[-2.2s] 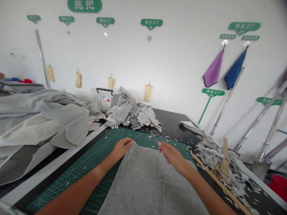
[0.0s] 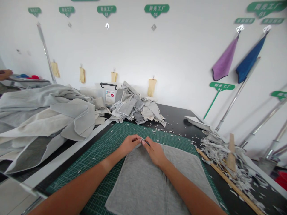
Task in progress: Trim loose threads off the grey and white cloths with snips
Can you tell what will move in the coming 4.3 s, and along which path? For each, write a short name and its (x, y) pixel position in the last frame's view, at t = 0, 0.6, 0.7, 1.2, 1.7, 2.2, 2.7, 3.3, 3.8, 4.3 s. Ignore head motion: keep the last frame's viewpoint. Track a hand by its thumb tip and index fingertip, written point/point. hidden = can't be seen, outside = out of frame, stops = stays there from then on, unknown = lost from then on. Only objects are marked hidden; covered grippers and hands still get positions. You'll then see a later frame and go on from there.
grey cloth: (155, 182) (154, 181) (154, 181) (154, 180) (155, 180) (155, 178) (155, 176) (156, 176) (156, 175) (156, 170)
blue-handled thread snips: (146, 142) (146, 142) (147, 142) (149, 140) (150, 142) (150, 141) (149, 141) (149, 141) (152, 139) (159, 134)
left hand: (142, 140)/(143, 142) (142, 140)/(143, 142) (142, 140)/(143, 142) (142, 139)/(143, 142) (143, 140)/(143, 140) (144, 142)/(143, 143) (144, 143)/(143, 145) (144, 145)/(142, 147) (144, 146)/(142, 148) (144, 147)/(140, 150)
right hand: (144, 142)/(146, 146) (145, 141)/(147, 147) (146, 141)/(147, 147) (146, 139)/(146, 141) (145, 141)/(146, 144) (146, 140)/(146, 143) (147, 140)/(146, 143) (148, 140)/(148, 144) (150, 138)/(150, 141) (156, 132)/(155, 136)

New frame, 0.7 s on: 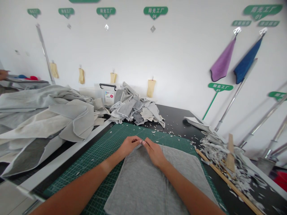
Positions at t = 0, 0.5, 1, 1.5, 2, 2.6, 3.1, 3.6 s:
grey cloth: (154, 182) (154, 181) (154, 181) (155, 180) (155, 178) (155, 177) (156, 176) (156, 172)
blue-handled thread snips: (146, 143) (148, 140) (149, 143) (149, 142) (149, 142) (149, 142) (151, 140) (158, 135)
left hand: (142, 141)/(143, 143) (142, 140)/(143, 143) (142, 141)/(142, 141) (143, 143)/(142, 144) (143, 144)/(142, 146) (143, 146)/(141, 148) (144, 147)/(141, 149) (143, 148)/(140, 151)
right hand: (145, 142)/(146, 148) (146, 140)/(145, 142) (145, 142)/(145, 145) (145, 141)/(145, 144) (146, 141)/(146, 144) (147, 141)/(147, 145) (150, 139)/(149, 142) (155, 133)/(154, 137)

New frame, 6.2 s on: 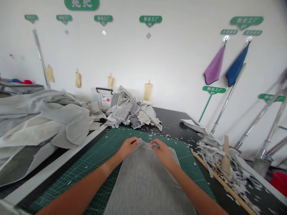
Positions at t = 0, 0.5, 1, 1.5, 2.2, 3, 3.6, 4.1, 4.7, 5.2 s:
grey cloth: (146, 180) (146, 197) (145, 197) (145, 194) (144, 192) (144, 191) (144, 190) (144, 190) (143, 191) (148, 163)
blue-handled thread snips: (155, 144) (148, 146) (148, 147) (146, 147) (145, 147) (145, 147) (145, 147) (147, 146) (150, 145) (185, 115)
left hand: (139, 141)/(141, 144) (140, 145)/(142, 147) (141, 144)/(143, 146) (141, 144)/(143, 145) (141, 146)/(142, 148) (141, 146)/(141, 149) (141, 146)/(142, 149) (142, 146)/(143, 150) (142, 148)/(145, 146) (138, 140)/(137, 145)
right hand: (153, 145)/(151, 145) (146, 146)/(145, 147) (146, 146)/(147, 151) (144, 146)/(145, 151) (144, 147)/(145, 152) (144, 147)/(145, 152) (144, 147)/(146, 153) (144, 145)/(145, 147) (146, 144)/(145, 146) (177, 114)/(176, 115)

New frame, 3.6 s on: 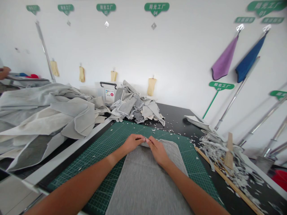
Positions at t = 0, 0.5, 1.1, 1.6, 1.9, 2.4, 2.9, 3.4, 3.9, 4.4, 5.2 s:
grey cloth: (148, 179) (148, 179) (147, 179) (153, 154) (167, 131) (182, 139) (177, 147) (184, 168) (155, 160) (162, 160) (42, 102)
blue-handled thread snips: (149, 140) (152, 139) (154, 138) (191, 109) (235, 100) (271, 106) (253, 112) (188, 136) (175, 145) (178, 143) (167, 149)
left hand: (145, 139)/(146, 142) (146, 139)/(148, 143) (146, 141)/(149, 139) (143, 134)/(142, 138) (136, 121)/(138, 123) (129, 113)/(133, 119) (134, 113)/(135, 121) (187, 177)/(188, 177) (161, 131)/(162, 139) (163, 150)/(164, 145) (76, 98)/(68, 94)
right hand: (149, 140)/(150, 146) (149, 138)/(149, 140) (150, 138)/(149, 140) (183, 109)/(182, 110) (219, 100)/(220, 101) (246, 105)/(249, 112) (235, 113)/(237, 122) (175, 135)/(175, 144) (167, 146)/(163, 141) (169, 144)/(175, 153) (164, 153)/(161, 155)

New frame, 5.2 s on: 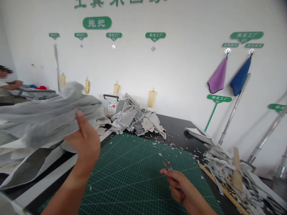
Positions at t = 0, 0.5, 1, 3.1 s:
grey cloth: (52, 116) (28, 93) hidden (73, 107)
left hand: (84, 115)/(76, 110) (61, 109)/(61, 103) unknown
right hand: (166, 171)/(162, 173) (166, 171)/(163, 173) (164, 168)/(161, 171) (145, 119)/(153, 116)

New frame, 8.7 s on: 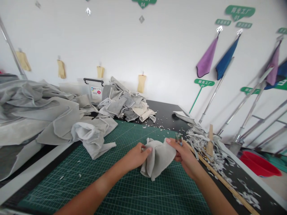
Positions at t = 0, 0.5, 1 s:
blue-handled thread snips: (179, 140) (188, 141) hidden
pale grey-white cloth: (158, 158) (158, 151) (154, 153)
left hand: (151, 148)/(146, 147) (134, 137)/(134, 139) (127, 141)/(127, 143)
right hand: (167, 139)/(172, 147) (180, 144)/(182, 146) unknown

